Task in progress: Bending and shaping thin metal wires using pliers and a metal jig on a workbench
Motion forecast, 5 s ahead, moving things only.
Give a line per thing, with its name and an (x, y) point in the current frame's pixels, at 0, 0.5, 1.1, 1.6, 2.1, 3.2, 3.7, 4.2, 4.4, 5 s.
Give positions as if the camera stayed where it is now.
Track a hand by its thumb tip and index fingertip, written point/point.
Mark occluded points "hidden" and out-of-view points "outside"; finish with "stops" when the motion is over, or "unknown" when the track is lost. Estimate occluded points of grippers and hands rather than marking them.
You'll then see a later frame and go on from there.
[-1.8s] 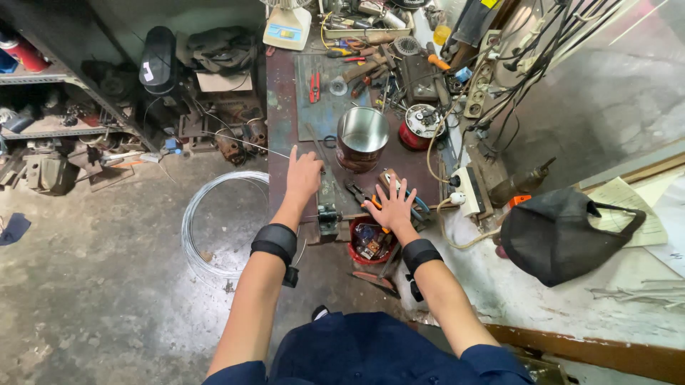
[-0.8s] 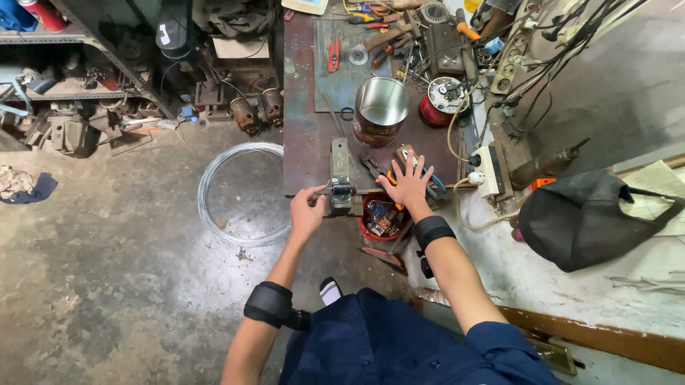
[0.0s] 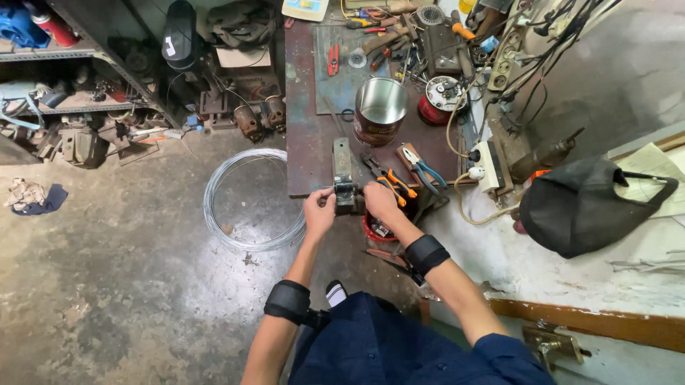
metal crank handle of the jig: (362, 194) (356, 172) (357, 172) (357, 175) (354, 180) (358, 203) (362, 200) (356, 167) (356, 176) (360, 204)
right hand: (368, 193)/(370, 194) (361, 167)/(358, 162) (361, 164)/(359, 159) (361, 171)/(358, 168) (357, 172)/(356, 170) (364, 213)/(364, 214) (369, 204)/(371, 195) (361, 156)/(362, 155) (358, 167)/(361, 166) (367, 212)/(370, 213)

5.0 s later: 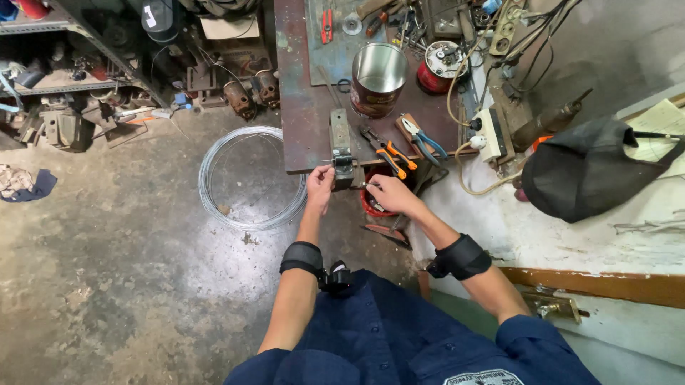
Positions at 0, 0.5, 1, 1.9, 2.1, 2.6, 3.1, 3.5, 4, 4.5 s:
metal crank handle of the jig: (361, 179) (358, 144) (354, 154) (360, 154) (356, 141) (358, 170) (363, 153) (359, 143) (361, 174) (360, 137)
right hand: (368, 186)/(370, 187) (364, 131)/(363, 137) (358, 144)/(358, 143) (368, 151)/(370, 148) (361, 129)/(360, 124) (366, 177)/(367, 175) (369, 153)/(369, 148) (360, 135)/(361, 132) (373, 192)/(371, 182) (367, 123)/(366, 121)

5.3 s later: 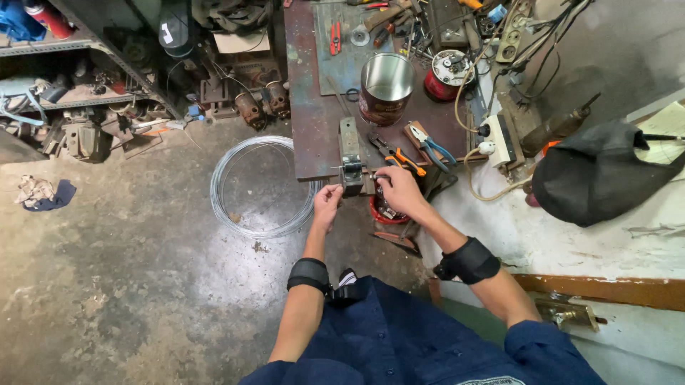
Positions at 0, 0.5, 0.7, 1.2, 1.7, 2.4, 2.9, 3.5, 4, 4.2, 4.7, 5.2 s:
metal crank handle of the jig: (368, 174) (364, 158) (366, 179) (369, 156) (365, 177) (366, 156) (363, 183) (363, 154) (363, 188) (364, 189) (361, 154) (363, 190)
right hand: (378, 179)/(377, 175) (367, 148)/(367, 143) (372, 180)/(373, 177) (377, 150)/(374, 144) (371, 177)/(372, 174) (374, 148)/(372, 143) (369, 184)/(368, 182) (369, 142)/(369, 137) (372, 196)/(373, 192) (377, 199)/(376, 193) (365, 143)/(366, 141) (372, 199)/(372, 195)

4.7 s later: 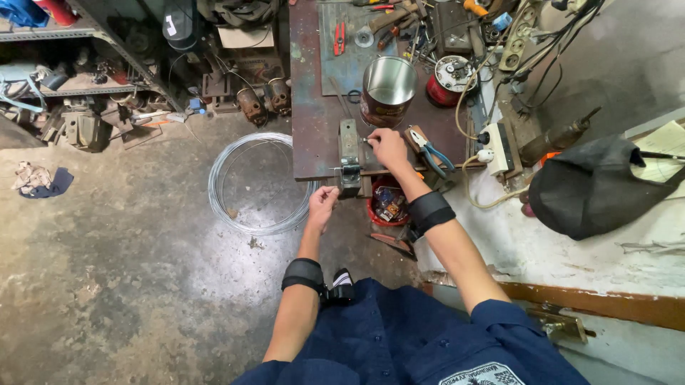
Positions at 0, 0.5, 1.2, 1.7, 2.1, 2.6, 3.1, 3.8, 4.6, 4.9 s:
metal crank handle of the jig: (364, 153) (365, 188) (364, 163) (367, 191) (369, 164) (364, 173) (369, 162) (365, 190) (364, 180) (366, 189)
right hand: (369, 142)/(370, 140) (373, 198)/(374, 194) (368, 154)/(370, 152) (374, 199)/(376, 196) (379, 160)/(378, 158) (369, 170)/(370, 170) (378, 158)/(379, 163) (373, 198)/(374, 197) (369, 175)/(369, 172) (374, 201)/(375, 197)

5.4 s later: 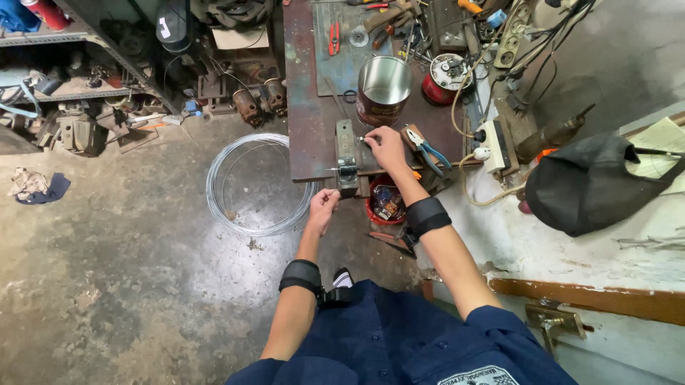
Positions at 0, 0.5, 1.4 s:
metal crank handle of the jig: (361, 152) (365, 186) (362, 187)
right hand: (365, 138)/(367, 136) (373, 198)/(375, 194) (368, 198)/(368, 191)

